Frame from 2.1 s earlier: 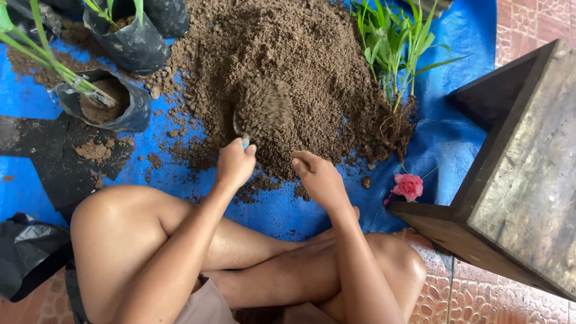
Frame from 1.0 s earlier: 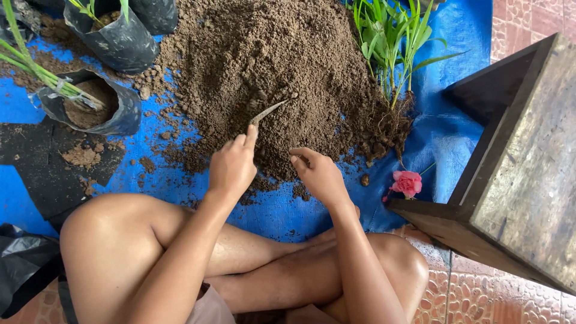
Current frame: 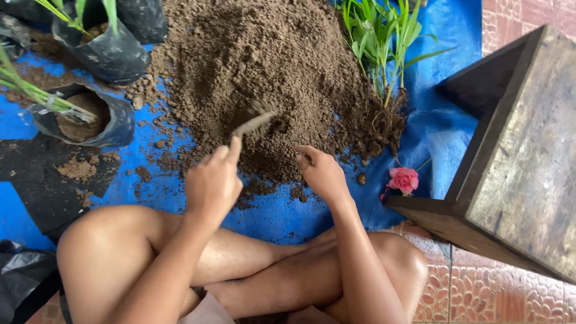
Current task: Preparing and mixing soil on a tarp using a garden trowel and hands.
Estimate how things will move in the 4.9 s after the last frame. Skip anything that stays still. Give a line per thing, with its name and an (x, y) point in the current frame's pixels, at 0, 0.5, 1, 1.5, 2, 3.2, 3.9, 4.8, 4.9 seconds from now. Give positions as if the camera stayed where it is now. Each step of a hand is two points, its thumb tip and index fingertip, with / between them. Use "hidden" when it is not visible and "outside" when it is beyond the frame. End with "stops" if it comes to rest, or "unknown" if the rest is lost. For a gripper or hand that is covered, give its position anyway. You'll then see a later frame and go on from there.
garden trowel with blue handle: (248, 126) (272, 142) (263, 145) (246, 131) (263, 143) (272, 176) (255, 123) (252, 114) (235, 113)
left hand: (223, 164)/(236, 139) (249, 172)/(261, 150) (241, 179)/(253, 156) (224, 161)/(235, 142) (246, 174)/(251, 157) (250, 177)/(246, 189) (234, 126)/(235, 127) (233, 138)/(229, 139) (226, 148)/(219, 137)
right hand: (303, 157)/(298, 150) (312, 155)/(305, 151) (311, 155)/(305, 151) (308, 155)/(302, 150) (315, 153)/(316, 140) (330, 139)/(330, 121) (325, 141)/(323, 123) (324, 144)/(322, 129) (323, 145)/(320, 129)

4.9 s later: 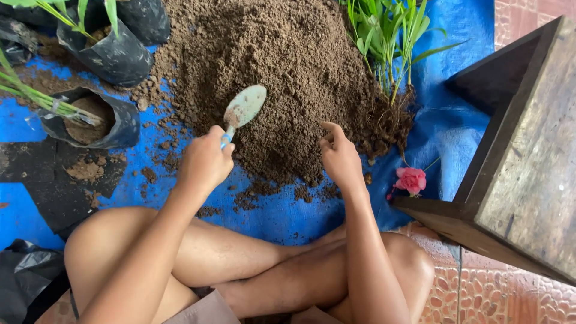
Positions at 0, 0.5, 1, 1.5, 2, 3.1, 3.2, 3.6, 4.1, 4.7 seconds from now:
garden trowel with blue handle: (239, 112) (244, 133) (228, 125) (241, 114) (273, 126) (275, 130) (270, 113) (256, 134) (245, 101) (252, 46)
left hand: (230, 148)/(224, 137) (224, 165)/(229, 154) (204, 157)/(208, 145) (219, 153)/(227, 137) (247, 154)/(259, 137) (259, 156)/(266, 139) (249, 157)/(259, 132) (230, 162)/(242, 143) (218, 131)/(228, 119) (226, 81)/(234, 71)
right hand: (328, 143)/(325, 126) (327, 143)/(323, 126) (326, 145)/(322, 130) (322, 148)/(317, 134) (326, 144)/(318, 133) (343, 139)/(332, 125) (342, 140)/(330, 127) (342, 141)/(330, 127) (335, 143)/(323, 130) (328, 142)/(318, 129)

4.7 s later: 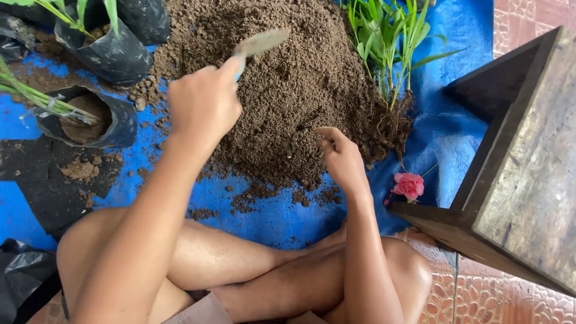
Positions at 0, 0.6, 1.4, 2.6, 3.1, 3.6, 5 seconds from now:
garden trowel with blue handle: (253, 46) (247, 65) (231, 74) (274, 106) (252, 89) (248, 102) (280, 155)
left hand: (226, 80)/(235, 70) (233, 107)/(239, 88) (209, 107)/(218, 90) (252, 136)/(266, 117) (235, 125)/(242, 109) (237, 138)/(234, 128) (262, 187)/(267, 166)
right hand: (328, 143)/(318, 130) (330, 141)/(318, 129) (329, 143)/(318, 132) (329, 143)/(317, 132) (331, 144)/(320, 133) (329, 143)/(319, 132) (346, 138)/(334, 121)

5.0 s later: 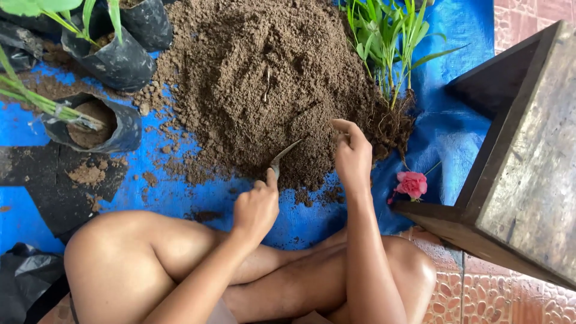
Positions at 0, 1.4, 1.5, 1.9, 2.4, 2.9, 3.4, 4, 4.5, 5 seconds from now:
garden trowel with blue handle: (281, 155) (262, 96) (260, 89) (235, 175) (257, 137) (237, 81) (197, 131) (243, 125) (236, 102) (234, 80)
left hand: (263, 187)/(268, 166) (243, 130)/(245, 108) (233, 129)/(238, 104) (228, 193)/(227, 193) (257, 138)/(260, 147) (234, 112)/(233, 93) (192, 166)/(183, 160) (243, 128)/(247, 133) (232, 126)/(226, 113) (213, 132)/(218, 105)
right hand: (346, 137)/(335, 120) (340, 140)/(326, 127) (340, 142)/(326, 127) (337, 143)/(324, 129) (337, 142)/(321, 129) (334, 140)/(320, 128) (333, 142)/(320, 130) (330, 142)/(315, 130) (321, 146)/(309, 135) (318, 151)/(306, 140)

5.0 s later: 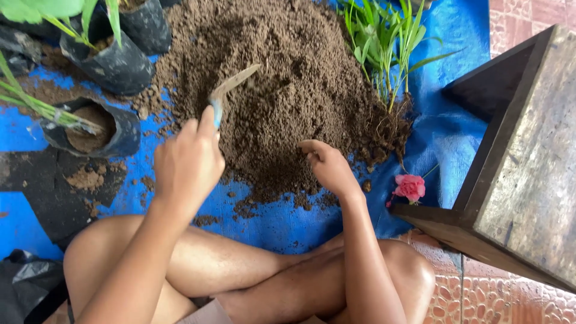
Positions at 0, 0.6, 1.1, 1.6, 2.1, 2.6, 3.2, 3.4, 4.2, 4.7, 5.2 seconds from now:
garden trowel with blue handle: (227, 87) (260, 139) (265, 134) (160, 144) (201, 121) (224, 115) (209, 130) (215, 106) (209, 77) (234, 85) (212, 104)
left hand: (207, 139)/(212, 112) (245, 177)/(245, 158) (244, 169)/(246, 151) (156, 171)/(150, 180) (208, 131)/(206, 133) (221, 151)/(219, 135) (201, 165)/(198, 156) (202, 160)/(203, 140) (212, 90)/(210, 95) (235, 95)/(229, 91) (199, 144)/(199, 126)

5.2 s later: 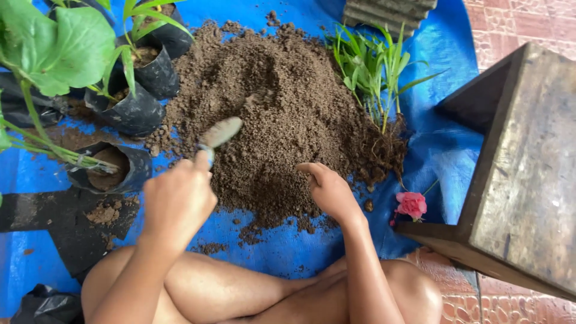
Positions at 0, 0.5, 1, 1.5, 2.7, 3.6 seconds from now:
garden trowel with blue handle: (217, 138) (214, 160) (238, 188) (238, 172) (265, 174) (257, 162)
left hand: (206, 175)/(206, 159) (204, 203)/(198, 187) (242, 190)/(237, 188) (240, 178)/(236, 173) (267, 184)/(262, 187) (244, 178)/(247, 166)
right hand: (313, 178)/(298, 168) (316, 181)/(302, 170) (312, 182)/(294, 171) (311, 184)/(292, 173) (304, 180)/(302, 184) (324, 192)/(304, 172)

